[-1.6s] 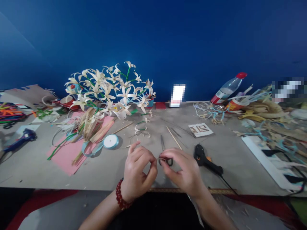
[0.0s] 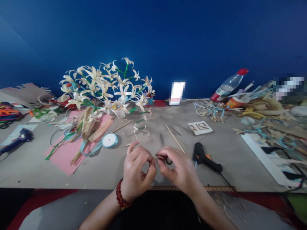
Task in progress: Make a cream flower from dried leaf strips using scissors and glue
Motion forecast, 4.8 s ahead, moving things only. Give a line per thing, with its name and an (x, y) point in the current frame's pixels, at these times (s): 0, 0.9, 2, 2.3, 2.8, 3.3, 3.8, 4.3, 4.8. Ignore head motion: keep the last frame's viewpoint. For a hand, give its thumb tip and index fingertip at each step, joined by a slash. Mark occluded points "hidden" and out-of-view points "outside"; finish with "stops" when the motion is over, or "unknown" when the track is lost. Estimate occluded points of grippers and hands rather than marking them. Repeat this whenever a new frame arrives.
small cream dried-leaf petal: (156, 158) hidden hidden (161, 168) (155, 169) (158, 171) (158, 174) stops
left hand: (151, 161)/(154, 166) (150, 161)/(152, 167) (150, 160)/(155, 163) (153, 164)/(160, 165) (151, 165)/(154, 168) (150, 171)/(155, 164) (150, 170)/(154, 173) stops
right hand: (161, 160)/(159, 160) (170, 155)/(167, 156) (173, 156)/(169, 157) (166, 169)/(164, 169) (158, 171)/(161, 172) (161, 170)/(163, 173) stops

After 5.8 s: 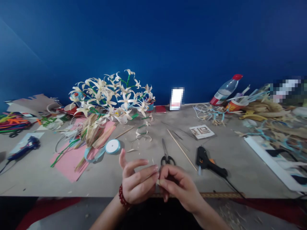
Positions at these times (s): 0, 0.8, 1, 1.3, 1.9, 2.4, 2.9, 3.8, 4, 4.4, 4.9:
small cream dried-leaf petal: (158, 181) (156, 178) (156, 171) (156, 172) (157, 171) (156, 168) (155, 164) (153, 165) (160, 167) (158, 166) (156, 165)
left hand: (152, 177)/(157, 177) (150, 172)/(156, 175) (150, 169)/(156, 174) (151, 171)/(158, 177) (152, 170)/(156, 176) (151, 168)/(154, 174) (150, 166)/(153, 173) (149, 165)/(152, 171) (151, 165)/(159, 166) (150, 165)/(155, 164) (157, 167)/(155, 169)
right hand: (159, 179)/(163, 186) (160, 177)/(161, 183) (162, 178)/(159, 171) (161, 174)/(157, 176) (162, 173)/(160, 175) (163, 171)/(161, 169) (166, 166)/(165, 166) (172, 159)/(170, 162) (165, 168)/(163, 175) (160, 172)/(164, 179) (160, 172)/(161, 176)

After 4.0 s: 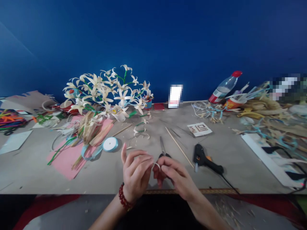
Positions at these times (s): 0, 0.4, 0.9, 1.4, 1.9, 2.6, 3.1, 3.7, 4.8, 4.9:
small cream dried-leaf petal: (157, 165) (155, 163) (153, 163) (150, 156) (152, 158) (153, 158) (158, 167) (158, 169) (154, 167) (150, 166)
black-handled scissors: (163, 151) (163, 151) (163, 151) (164, 153) (172, 160) (170, 173) (170, 179) (170, 182) (173, 163) (173, 160)
left hand: (148, 162)/(155, 164) (147, 163)/(152, 161) (154, 165)/(152, 167) (150, 157)/(148, 161) (151, 160)/(151, 163) (153, 160)/(151, 163) (158, 171)/(157, 172) (159, 173)/(157, 174) (154, 170)/(153, 172) (151, 168)/(149, 170)
right hand: (162, 166)/(160, 172) (157, 170)/(161, 176) (157, 170)/(158, 173) (166, 162)/(168, 160) (179, 170)/(180, 166) (170, 181)/(172, 180) (169, 192)/(174, 187) (170, 193)/(175, 189) (177, 171)/(180, 170) (176, 166)/(179, 163)

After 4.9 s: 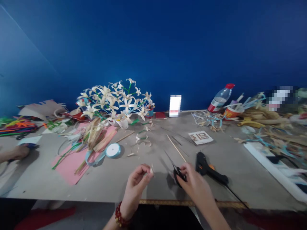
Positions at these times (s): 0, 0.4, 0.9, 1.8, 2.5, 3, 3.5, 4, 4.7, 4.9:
small cream dried-leaf petal: (152, 171) (141, 158) (128, 143) (149, 138) hidden hidden hidden hidden hidden hidden
black-handled scissors: (175, 167) (169, 158) (167, 155) (168, 153) (169, 153) (167, 151) (164, 148) (159, 145) stops
left hand: (152, 173)/(151, 176) (140, 159)/(140, 163) (128, 144)/(129, 147) (148, 139)/(148, 142) (146, 146)/(148, 148) (162, 169)/(164, 163) unknown
right hand: (178, 174)/(181, 171) (169, 162)/(171, 163) (167, 160)/(168, 161) (167, 159)/(169, 161) (167, 160)/(169, 161) (166, 160)/(164, 156) (149, 168)/(145, 151) (174, 144)/(173, 151) (164, 145)/(161, 144) (154, 151)/(154, 155)

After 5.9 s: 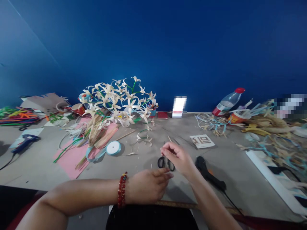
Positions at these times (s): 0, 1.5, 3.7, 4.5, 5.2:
left hand: (163, 190)/(164, 186) (167, 196)/(162, 199) unknown
right hand: (160, 150)/(161, 156) (150, 177)/(151, 182) (142, 202)/(132, 178) (158, 182)/(150, 172) (166, 150)/(167, 157)

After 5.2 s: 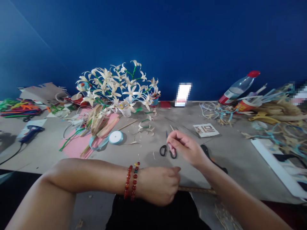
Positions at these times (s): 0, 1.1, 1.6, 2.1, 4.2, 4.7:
left hand: (172, 194)/(169, 192) (165, 148)/(166, 143) (148, 139)/(152, 144) (168, 160)/(173, 158) (87, 169)/(86, 179) unknown
right hand: (169, 139)/(170, 145) (171, 143)/(166, 145) (185, 143)/(171, 137) (195, 139)/(180, 133) (185, 143)/(171, 143) (168, 150)/(165, 146)

